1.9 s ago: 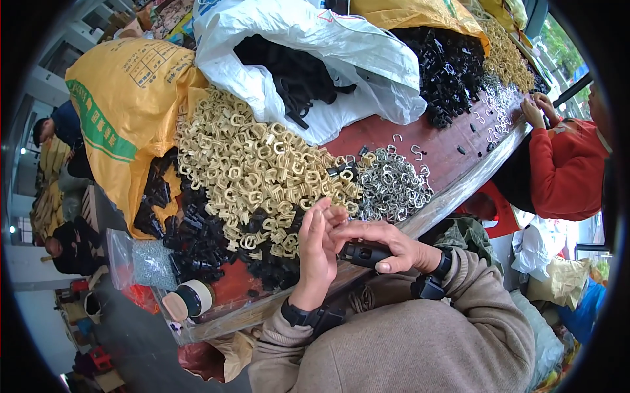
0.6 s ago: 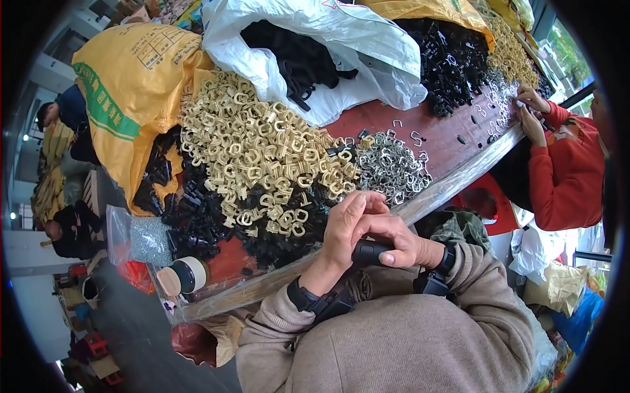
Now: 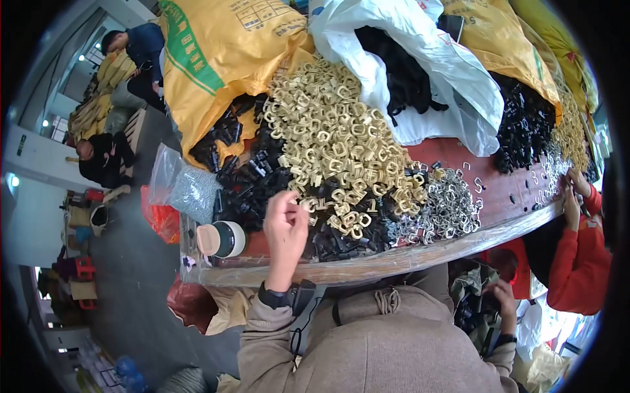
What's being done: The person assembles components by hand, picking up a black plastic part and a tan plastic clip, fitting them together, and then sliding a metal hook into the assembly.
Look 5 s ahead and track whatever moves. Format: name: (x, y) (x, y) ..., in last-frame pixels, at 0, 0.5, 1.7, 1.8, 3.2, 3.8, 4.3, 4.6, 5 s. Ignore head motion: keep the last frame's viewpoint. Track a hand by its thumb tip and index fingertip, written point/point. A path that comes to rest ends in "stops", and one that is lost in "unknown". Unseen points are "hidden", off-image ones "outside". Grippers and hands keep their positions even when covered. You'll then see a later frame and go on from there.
black plastic inner part: hidden hidden (346, 234) (349, 233) (382, 231) (390, 232) (388, 227) (390, 229) (397, 232)
left hand: (310, 205)/(300, 192) (285, 188)/(275, 180) (337, 220)/(352, 221) (339, 220)/(355, 220) (396, 229)/(392, 234) (402, 226)/(400, 230) (401, 226)/(400, 234) (402, 231)/(400, 238) (396, 226)/(403, 228)
right hand: (497, 288)/(489, 290) (469, 284)/(470, 281) (405, 224)/(407, 218) (405, 223)/(408, 217) (408, 237)/(411, 229) (409, 231)/(406, 243) (412, 238)/(415, 231) (410, 243)/(411, 237) (413, 245)/(416, 239)

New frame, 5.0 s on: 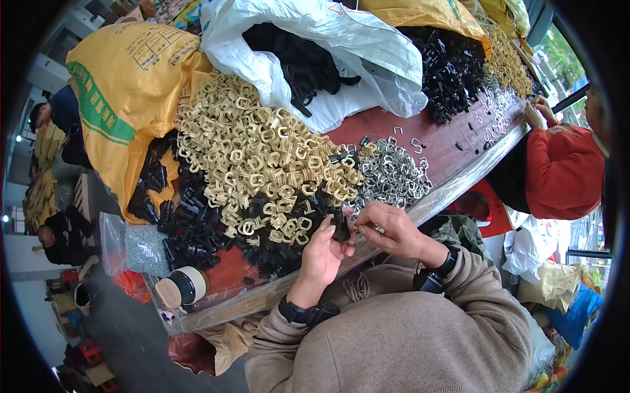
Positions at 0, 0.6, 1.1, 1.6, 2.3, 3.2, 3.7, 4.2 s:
black plastic inner part: (341, 225) (350, 226) (353, 225) (312, 224) (308, 228) (310, 226) (314, 228) hidden
left hand: (337, 220)/(347, 218) (342, 229)/(354, 220) (352, 235)/(357, 220) (306, 234)/(315, 223) (301, 238)/(311, 227) (303, 236)/(313, 227) (307, 238)/(316, 227) unknown
right hand: (363, 232)/(364, 226) (362, 240)/(360, 233) (363, 239)/(364, 234) (388, 182)/(387, 176) (362, 169)/(355, 157) (391, 148)/(388, 145) (393, 167)/(395, 163) (392, 165)/(394, 160)

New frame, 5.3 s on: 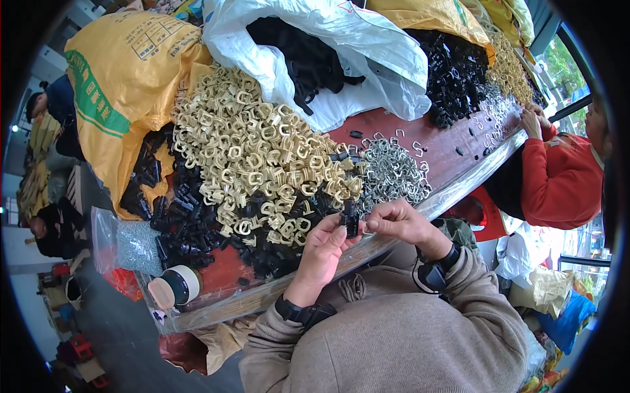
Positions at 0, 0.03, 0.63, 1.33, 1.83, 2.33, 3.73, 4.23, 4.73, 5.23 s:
black plastic inner part: (350, 219) (351, 219) (345, 216) (357, 218) (359, 218) (345, 215) (356, 220) (357, 235) (358, 255) (358, 227)
tan plastic clip: hidden hidden hidden hidden (381, 220) (366, 216) (369, 220) (368, 231) (365, 251) (354, 241)
small black oval button: (356, 134) (356, 134) (356, 134) (356, 134) (356, 134) (356, 134) (356, 134) (356, 134) (356, 134) (355, 158)
left hand: (341, 228)/(351, 216) (341, 228)/(351, 216) (338, 225)/(346, 211) (348, 232)/(357, 218) (351, 234)/(357, 223) (340, 228)/(347, 217) (345, 231)/(355, 220) (345, 234)/(357, 233) (356, 244)/(366, 249) (350, 243)/(354, 232)
right hand: (372, 224)/(373, 231) (370, 225)/(372, 232) (367, 220)/(370, 221) (369, 234)/(372, 227) (364, 239)/(371, 225) (372, 211)/(359, 203) (372, 230)/(367, 209) (377, 237)/(368, 218) (375, 256)/(360, 244) (360, 135)/(357, 130)

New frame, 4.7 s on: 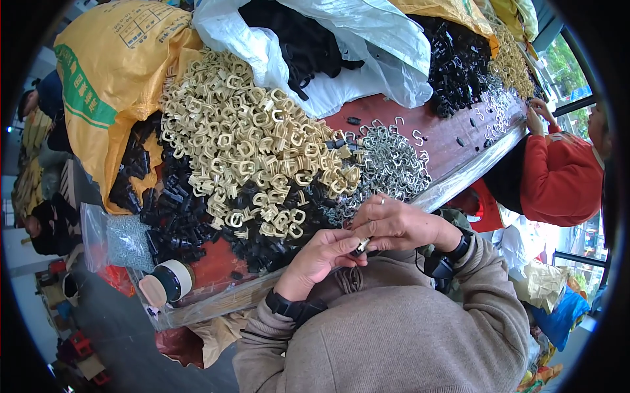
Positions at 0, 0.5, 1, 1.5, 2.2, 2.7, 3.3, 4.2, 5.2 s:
black plastic inner part: (355, 249) (355, 220) (337, 207) (345, 210) (312, 228) (305, 227) (313, 227) hidden (333, 222)
tan plastic clip: (362, 245) (351, 234) (338, 220) hidden hidden hidden hidden hidden hidden
small black oval button: (353, 121) (352, 149) (350, 182) (346, 221) hidden hidden hidden hidden hidden
black cylindrical plastic handle: hidden hidden hidden hidden hidden hidden (389, 106) (360, 235) (346, 221)
left hand: (353, 237)/(363, 242) (347, 236)/(351, 224) (335, 226)/(335, 213) (340, 223)/(342, 213) (307, 221)/(317, 219) (301, 229)/(294, 205) (303, 221)/(303, 214) (334, 230)/(337, 218) (329, 220)/(333, 213)
right hand: (373, 250)/(357, 238) (357, 122)/(354, 117) (355, 143)/(349, 135) (353, 227)/(350, 210) (320, 107)/(322, 100) (318, 80)/(319, 71) (399, 98)/(388, 91) (360, 243)/(362, 229) (355, 213)/(354, 209)

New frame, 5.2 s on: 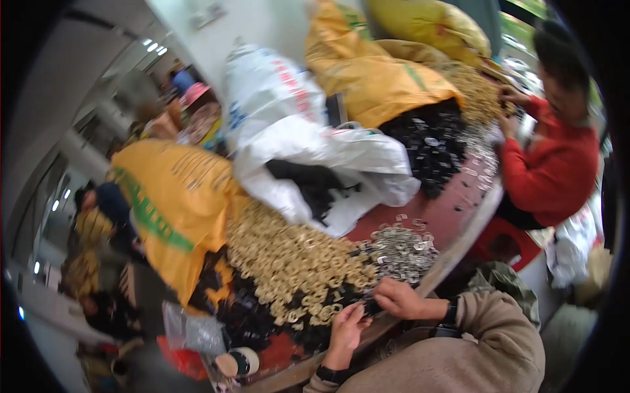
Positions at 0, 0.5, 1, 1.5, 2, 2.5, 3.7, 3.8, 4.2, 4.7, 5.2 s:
black cylindrical plastic handle: (373, 306) (369, 308) (366, 304) (375, 313) (374, 296) (368, 300) (376, 303) (376, 302) (379, 299) (384, 299) (385, 299)
left hand: (362, 308)/(365, 302) (358, 310)/(358, 304) (356, 302)/(356, 295) (365, 306)/(358, 291) (374, 300)/(370, 286) (367, 300)/(364, 286) (361, 300)/(357, 286) (361, 300)/(358, 287) (364, 302)/(360, 288) (384, 311)/(370, 290) (386, 308)/(371, 288)
right hand: (376, 298)/(375, 295) (371, 300)/(370, 296) (369, 303)/(368, 296) (384, 335)/(352, 309) (376, 309)/(361, 288) (366, 318)/(355, 291) (376, 313)/(367, 285) (377, 311)/(367, 285) (380, 307)/(369, 286) (390, 314)/(374, 285) (385, 315)/(372, 281)

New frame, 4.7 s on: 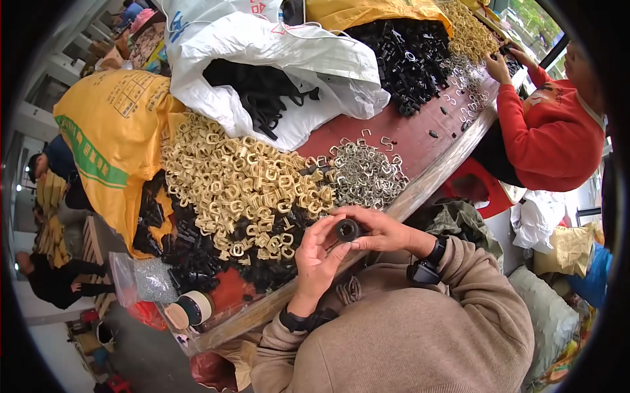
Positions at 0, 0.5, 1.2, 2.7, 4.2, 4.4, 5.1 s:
black cylindrical plastic handle: (348, 230) (348, 229) (345, 236) (332, 233) (456, 224) (468, 245) hidden
left hand: (347, 245)/(330, 216) (349, 241)/(331, 214) (349, 244)/(339, 223) (348, 238)/(331, 219) (353, 233)/(350, 222) (331, 241)/(328, 231) (233, 255)/(216, 250)
right hand: (354, 248)/(335, 210) (347, 249)/(332, 205) (341, 258)/(326, 210) (336, 249)/(319, 206) (446, 233)/(454, 207) (466, 252)/(477, 238) (445, 230)/(445, 224)

